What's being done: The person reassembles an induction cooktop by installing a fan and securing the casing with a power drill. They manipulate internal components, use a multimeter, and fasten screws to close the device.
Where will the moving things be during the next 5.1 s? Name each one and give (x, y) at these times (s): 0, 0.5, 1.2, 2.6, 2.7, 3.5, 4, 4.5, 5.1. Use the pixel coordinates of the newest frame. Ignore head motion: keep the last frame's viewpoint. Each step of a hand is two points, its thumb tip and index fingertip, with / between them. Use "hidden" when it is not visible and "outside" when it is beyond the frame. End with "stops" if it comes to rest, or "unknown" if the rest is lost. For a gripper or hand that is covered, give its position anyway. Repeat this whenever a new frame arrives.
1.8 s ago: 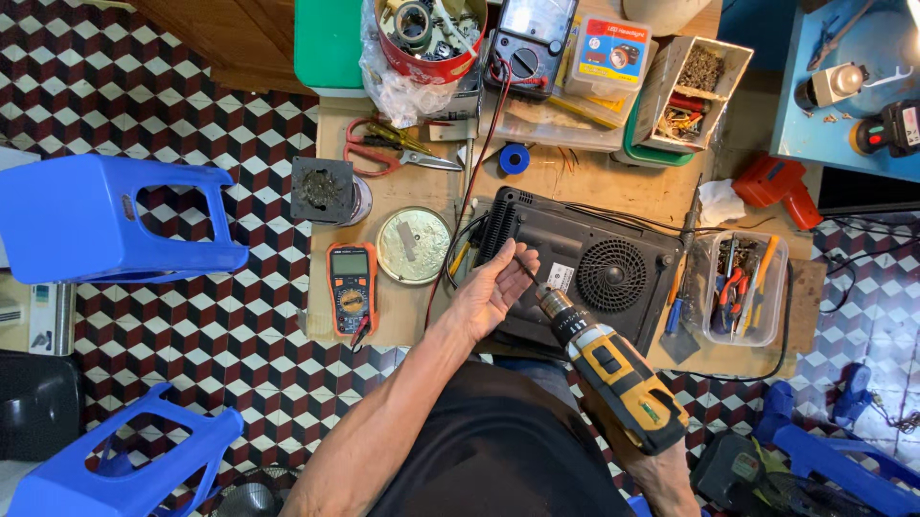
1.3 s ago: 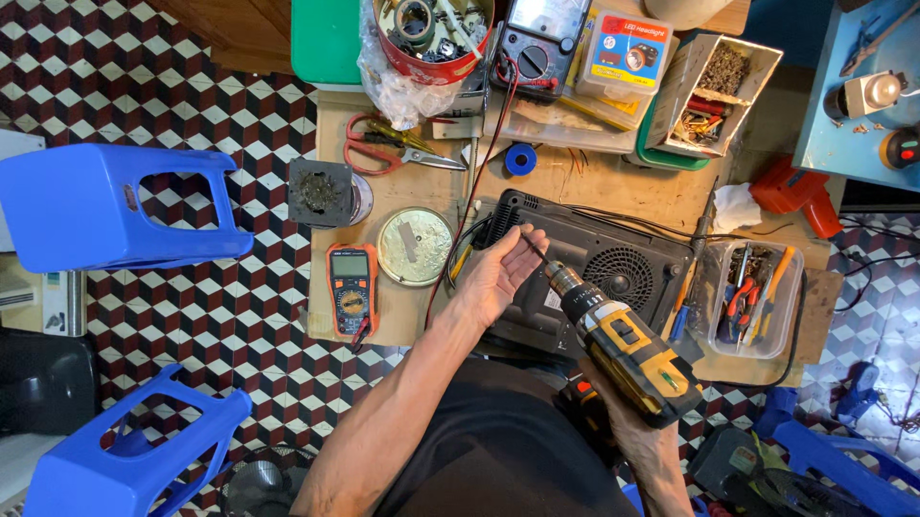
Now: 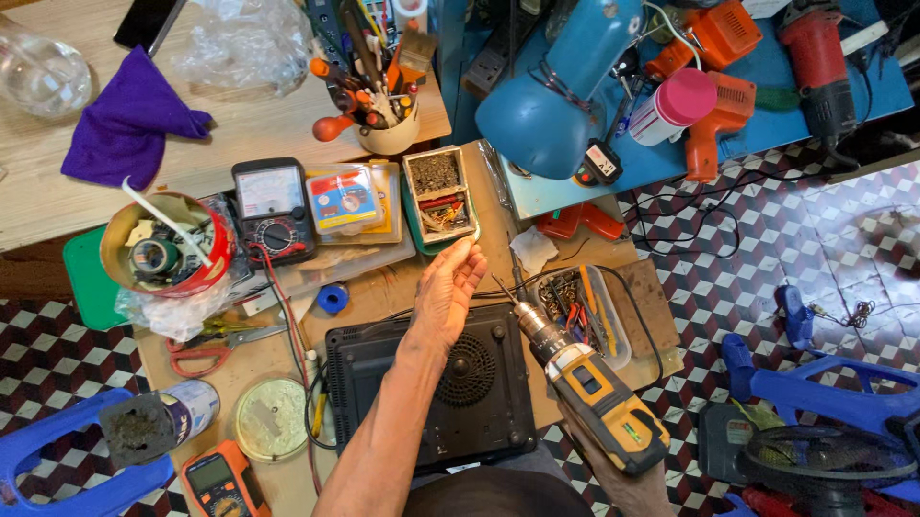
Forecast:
yellow and black cordless drill: (598, 399) (646, 337) (628, 339) (635, 357) (631, 360) (643, 304) (635, 306) (674, 345) (677, 362)
small metal screw: (476, 241) (507, 216) (514, 207) hidden hidden (462, 229) (481, 233) hidden hidden
left hand: (461, 246)/(466, 242) (489, 221)/(489, 215) (500, 212)/(509, 204) (520, 197)/(514, 199) (524, 192)/(516, 187) (454, 237)/(459, 228) (468, 237)/(470, 229) (524, 180)/(511, 179) (505, 199)/(507, 192)
right hand: (586, 441)/(576, 413) (635, 374)/(616, 344) (621, 373)/(599, 351) (621, 391)/(606, 370) (621, 397)/(605, 375) (616, 320)/(608, 294) (604, 328)/(597, 302) (640, 357)/(640, 335) (641, 376)/(641, 352)

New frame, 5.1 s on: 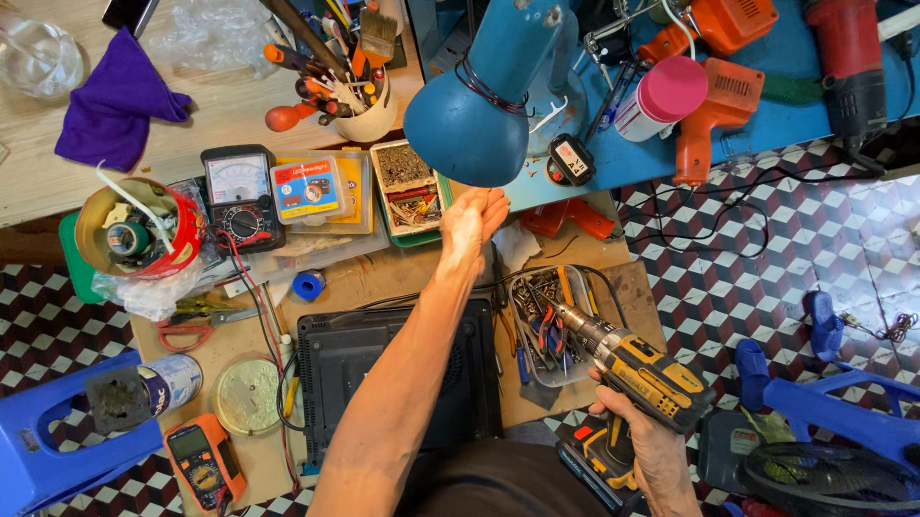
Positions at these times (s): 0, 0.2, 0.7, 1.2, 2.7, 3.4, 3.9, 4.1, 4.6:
yellow and black cordless drill: (644, 379) (662, 396) (680, 502) (693, 395) (693, 279) (665, 267) (666, 254) (667, 256) (662, 266)
left hand: (483, 191)/(488, 183) (449, 243)/(459, 247) (472, 402)/(483, 405) (522, 381)/(517, 373) (529, 284)/(522, 270) (559, 361)/(537, 326) (586, 340)/(564, 324) (561, 322)/(515, 318) (548, 320)/(519, 324)
right hand: (603, 391)/(608, 365) (617, 406)/(624, 381) (631, 502)/(647, 478) (662, 416)/(667, 399) (680, 313)/(683, 307) (663, 299)/(677, 296) (673, 291)/(670, 276) (673, 293)/(673, 279) (668, 295)/(686, 294)

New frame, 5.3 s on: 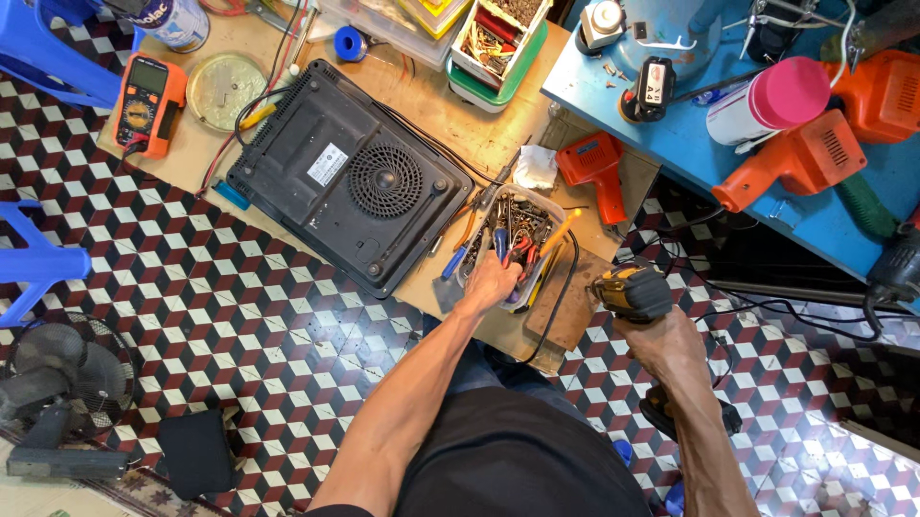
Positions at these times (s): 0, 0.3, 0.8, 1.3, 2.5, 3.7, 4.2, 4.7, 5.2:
yellow and black cordless drill: (634, 294) (632, 295) (646, 301) (655, 305) (629, 312) (636, 320) (632, 366) (625, 367) (628, 350)
bunch of red pliers and screwdrivers: (515, 253) (508, 249) (577, 279) (569, 276) stops
left hand: (516, 266)/(503, 266) (503, 263)/(500, 267) (570, 289)/(577, 267) (569, 290)/(563, 296) (487, 296)/(493, 283) (487, 273)/(493, 268) (478, 278)/(482, 274) (460, 260)/(466, 252) (491, 285)/(465, 261)
right hand: (619, 321)/(630, 337) (617, 320)/(627, 336) (622, 327)/(634, 315) (625, 327)/(633, 315) (607, 339)/(624, 353) (617, 350)/(630, 354) (601, 385)/(612, 379) (600, 393)/(613, 387) (610, 381)/(618, 375)

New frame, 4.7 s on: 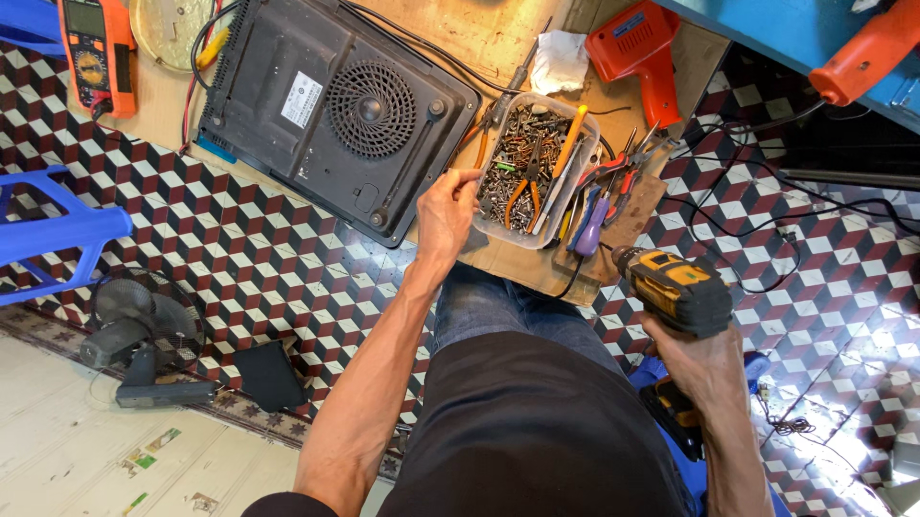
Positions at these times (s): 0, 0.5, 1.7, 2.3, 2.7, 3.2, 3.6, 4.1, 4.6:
yellow and black cordless drill: (676, 290) (680, 270) (695, 265) (701, 261) (697, 261) (686, 259) (684, 254) (684, 254) (662, 250)
left hand: (472, 183)/(478, 173) (515, 203)/(483, 177) (535, 217)/(509, 204) (532, 209)/(496, 187) (510, 192)/(503, 169) (485, 198)/(487, 187) (495, 189)/(488, 179) (499, 182)/(493, 171) (508, 173)/(499, 165)
right hand: (644, 321)/(660, 311) (657, 308)/(666, 298) (664, 300)/(676, 294) (668, 297)/(677, 283) (667, 297)/(675, 281) (662, 299)/(677, 286) (662, 291)/(674, 285) (656, 292)/(669, 278) (647, 282)/(664, 272)

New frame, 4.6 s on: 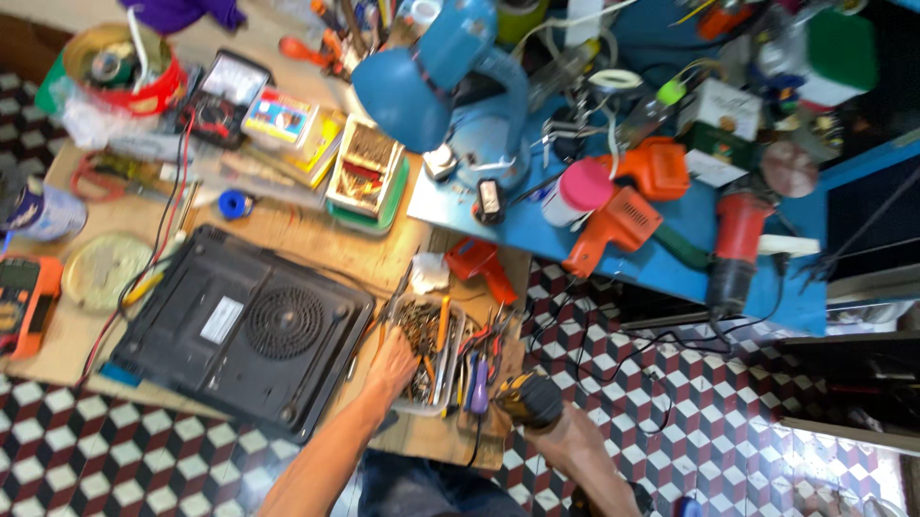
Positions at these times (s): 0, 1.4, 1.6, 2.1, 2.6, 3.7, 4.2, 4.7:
yellow and black cordless drill: (529, 401) (533, 399) (536, 399) (531, 400) (566, 404) (459, 375) (313, 427) (297, 380)
small metal screw: hidden (429, 350) (426, 351) (416, 351) (405, 350) (302, 359) (250, 322) (183, 272)
left hand: (405, 363)/(397, 357) (427, 361)/(426, 351) (426, 360)/(421, 350) (412, 364)/(407, 349) (397, 365)/(404, 342) (290, 357)/(304, 359) (240, 318)/(254, 320) (174, 284)/(193, 273)
right hand: (524, 430)/(537, 419) (529, 431)/(533, 421) (521, 420)/(528, 418) (528, 428)/(540, 437) (545, 436)/(553, 410) (434, 419)/(427, 389) (310, 460)/(321, 398) (254, 404)/(271, 380)

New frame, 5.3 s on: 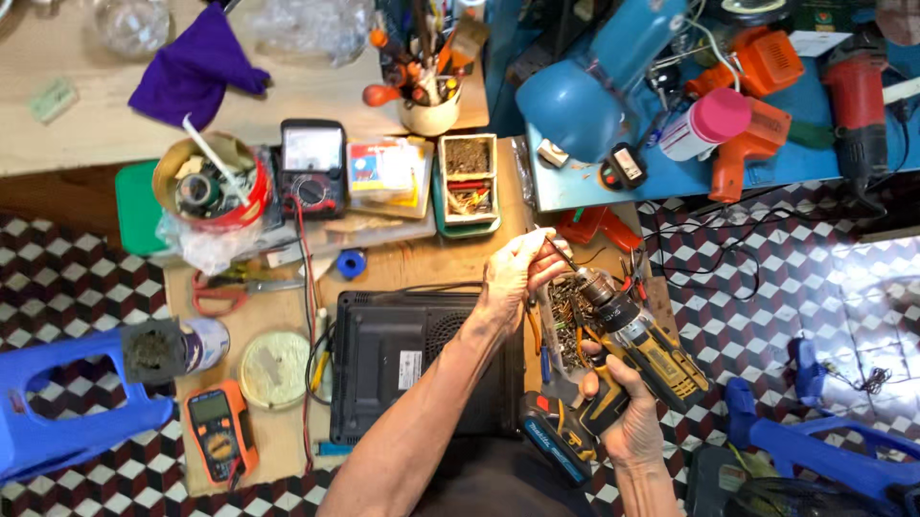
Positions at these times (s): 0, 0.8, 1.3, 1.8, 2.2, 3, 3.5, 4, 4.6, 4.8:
yellow and black cordless drill: (641, 353) (702, 330) (668, 307) (648, 310) (644, 308) (653, 332) (687, 399) (653, 420) (685, 366) (644, 337)
small metal screw: (548, 236) hidden hidden (546, 184) (550, 181) (563, 201) hidden hidden hidden hidden
left hand: (537, 233)/(551, 232) (576, 193)/(576, 192) (543, 193)/(557, 192) (533, 197)/(537, 192) (537, 197)/(540, 191) (548, 212)/(556, 209) (524, 303)/(527, 294) (576, 321)/(574, 332) (537, 329)/(541, 332) (512, 322)/(515, 326)
right hand: (613, 360)/(598, 341) (668, 336)/(662, 314) (634, 316)/(624, 293) (618, 320)/(613, 297) (618, 324)/(614, 296) (623, 343)/(617, 314) (649, 400)/(651, 380) (619, 423)/(624, 410) (661, 368)/(655, 354) (621, 343)/(603, 335)

